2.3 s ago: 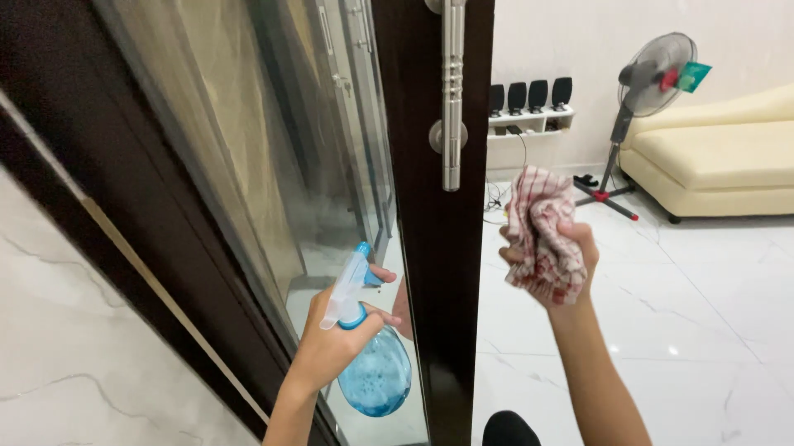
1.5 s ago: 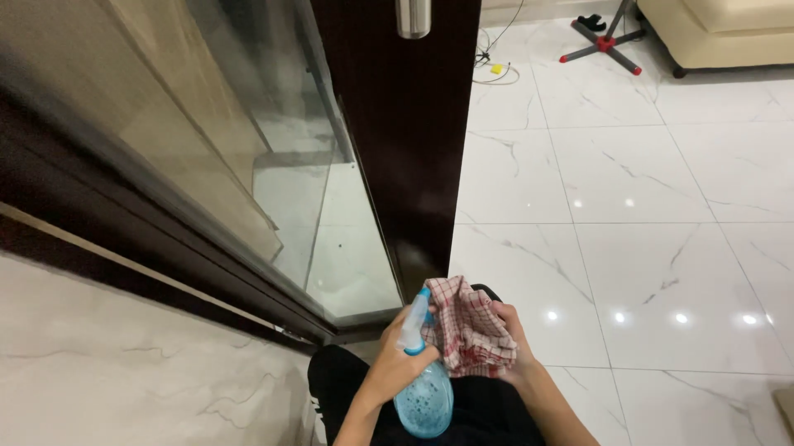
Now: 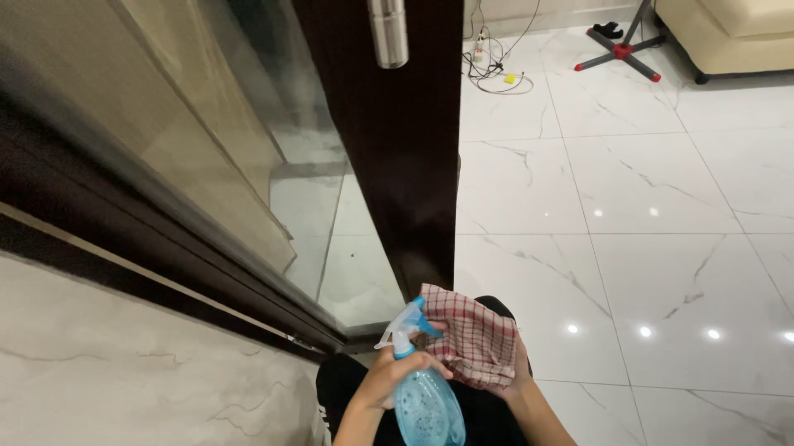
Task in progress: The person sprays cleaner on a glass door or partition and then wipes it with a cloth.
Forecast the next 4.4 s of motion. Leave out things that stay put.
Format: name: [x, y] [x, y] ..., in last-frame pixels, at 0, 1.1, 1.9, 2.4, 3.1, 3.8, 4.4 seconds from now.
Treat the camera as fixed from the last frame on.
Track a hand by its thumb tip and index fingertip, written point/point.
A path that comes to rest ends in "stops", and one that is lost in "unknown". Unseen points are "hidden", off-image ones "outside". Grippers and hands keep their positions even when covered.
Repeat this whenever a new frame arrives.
blue spray bottle: [423, 391] [407, 382] [403, 315] [392, 314] [391, 318] [360, 339] [359, 334]
red and white checkered cloth: [471, 337] [464, 306] [551, 159] [440, 59] [425, 49] [439, 238] [452, 260]
left hand: [427, 359]/[438, 328] [407, 342]/[409, 298] [421, 287]/[413, 241] [401, 282]/[397, 247] [402, 285]/[398, 248] [370, 305]/[364, 276] [374, 303]/[367, 269]
right hand: [512, 322]/[464, 310] [507, 289]/[487, 285] [544, 205]/[576, 125] [385, 106]/[415, 40] [382, 106]/[371, 64] [442, 261]/[414, 250] [449, 279]/[427, 262]

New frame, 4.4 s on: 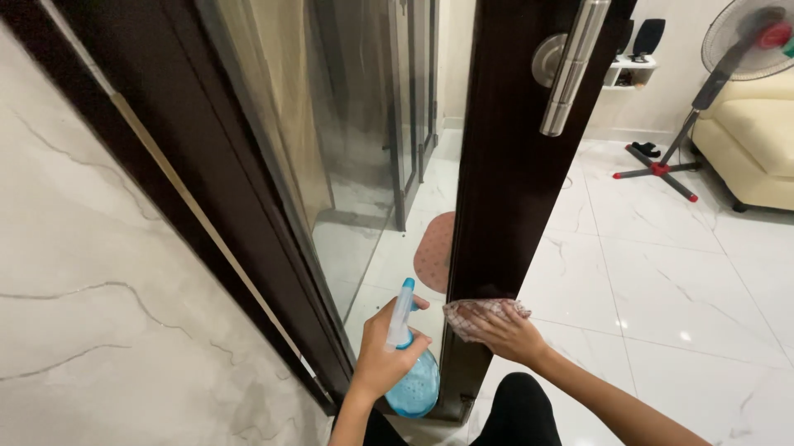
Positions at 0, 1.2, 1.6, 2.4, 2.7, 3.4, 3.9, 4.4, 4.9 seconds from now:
blue spray bottle: [409, 368] [410, 345] [420, 346] [405, 339] [403, 342] [398, 350] [353, 288] [308, 337] [308, 341]
red and white checkered cloth: [484, 317] outside outside outside outside [482, 229] [457, 171] [377, 217] [405, 33]
left hand: [427, 340]/[423, 307] [427, 318]/[426, 291] [436, 319]/[442, 287] [420, 311]/[422, 277] [417, 315]/[421, 278] [411, 318]/[414, 281] [367, 249]/[359, 219] [323, 295]/[313, 264] [314, 304]/[313, 270]
right hand: [478, 336]/[460, 316] outside [516, 3]/outside outside [522, 5]/outside [456, 260]/[446, 223] [434, 209]/[416, 172] [368, 253]/[334, 219] [356, 77]/[354, 2]

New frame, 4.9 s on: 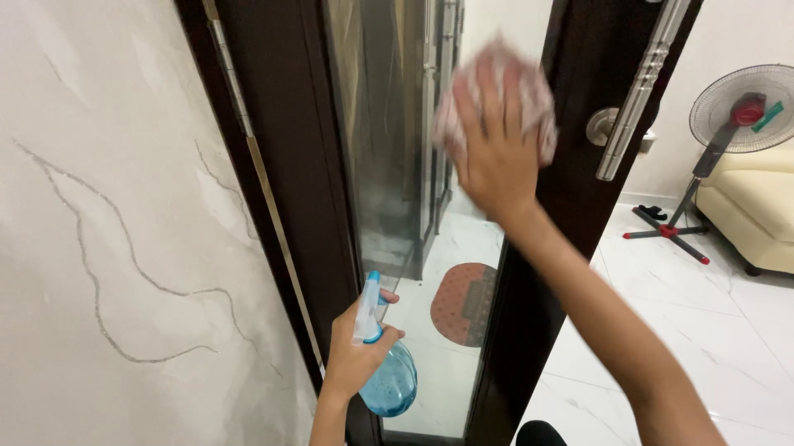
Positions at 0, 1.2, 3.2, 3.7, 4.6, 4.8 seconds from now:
blue spray bottle: [385, 365] [367, 385] hidden [309, 276] [281, 324] [271, 341]
red and white checkered cloth: [496, 105] [468, 195] outside outside outside outside
left hand: [392, 330]/[391, 299] [382, 346]/[376, 309] unknown
right hand: [448, 137]/[460, 82] [432, 212]/[428, 178] outside outside outside [201, 65]/[164, 10]

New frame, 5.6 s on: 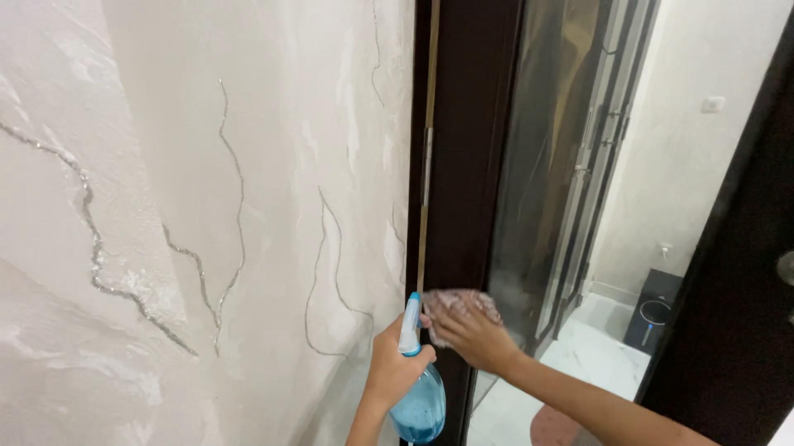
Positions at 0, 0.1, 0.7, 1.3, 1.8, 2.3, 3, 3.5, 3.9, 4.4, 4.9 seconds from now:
blue spray bottle: [417, 389] [419, 393] [417, 410] [406, 439] outside outside outside outside outside outside outside
red and white checkered cloth: [459, 313] [464, 313] [461, 343] [453, 370] [515, 290] [594, 183] [654, 211] [586, 411] [585, 435] outside [696, 275]
left hand: [430, 349]/[426, 323] [431, 355]/[428, 329] [432, 372]/[431, 349] [414, 400]/[412, 375] outside/[425, 425] outside/[458, 439] outside outside outside outside outside
right hand: [453, 329]/[435, 307] [464, 333]/[438, 314] [462, 357]/[439, 337] [453, 384]/[428, 366] [494, 312]/[481, 281] [543, 220]/[534, 179] [595, 236]/[593, 200] [584, 426]/[550, 391] unknown

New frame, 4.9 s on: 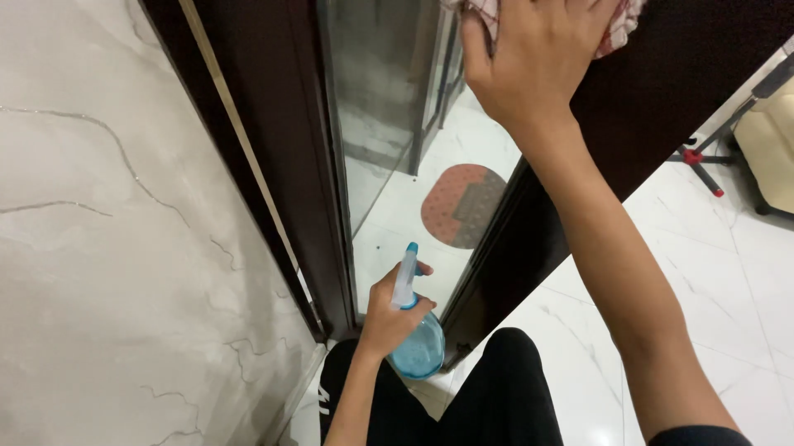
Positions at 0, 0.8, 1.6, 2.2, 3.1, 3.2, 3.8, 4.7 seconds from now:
blue spray bottle: [414, 332] [390, 345] [364, 356] [366, 363] [377, 350] [384, 352] [353, 354] [377, 354]
red and white checkered cloth: [546, 12] [471, 21] [425, 25] [450, 141] outside outside outside outside
left hand: [426, 301]/[425, 272] [407, 313]/[404, 282] [376, 321]/[372, 292] [379, 326]/[376, 299] [389, 314]/[387, 286] [395, 313]/[393, 285] [367, 315]/[366, 286] [390, 314]/[388, 287]
right hand: [476, 45]/outside [404, 74]/[410, 2] [365, 80]/[354, 1] [408, 180]/[402, 135] outside [372, 20]/outside outside outside

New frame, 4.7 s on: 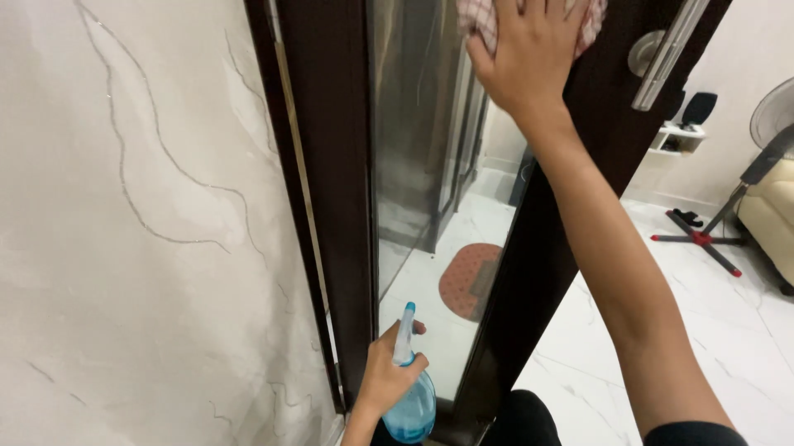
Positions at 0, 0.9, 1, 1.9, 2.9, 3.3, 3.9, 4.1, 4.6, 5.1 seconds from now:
blue spray bottle: [407, 391] [406, 371] [409, 372] [451, 362] [424, 404] [376, 431] [409, 435] [404, 439] [405, 434] [407, 440]
red and white checkered cloth: [531, 17] [394, 98] [410, 30] outside [490, 186] [451, 340] [411, 261] [409, 349] [434, 266] [438, 365]
left hand: [418, 353]/[416, 328] [417, 344]/[415, 320] [420, 347]/[418, 322] [464, 344]/[461, 319] [426, 375]/[422, 349] [369, 396]/[361, 368] [413, 406]/[407, 389] [404, 412]/[395, 397] stops
right hand: [470, 43]/outside [371, 140]/[348, 91] [377, 79]/[361, 18] outside [444, 214]/[456, 168] [449, 353]/[422, 340] [393, 281]/[382, 256] [414, 365]/[388, 351] [409, 284]/[407, 258] [436, 375]/[411, 365]

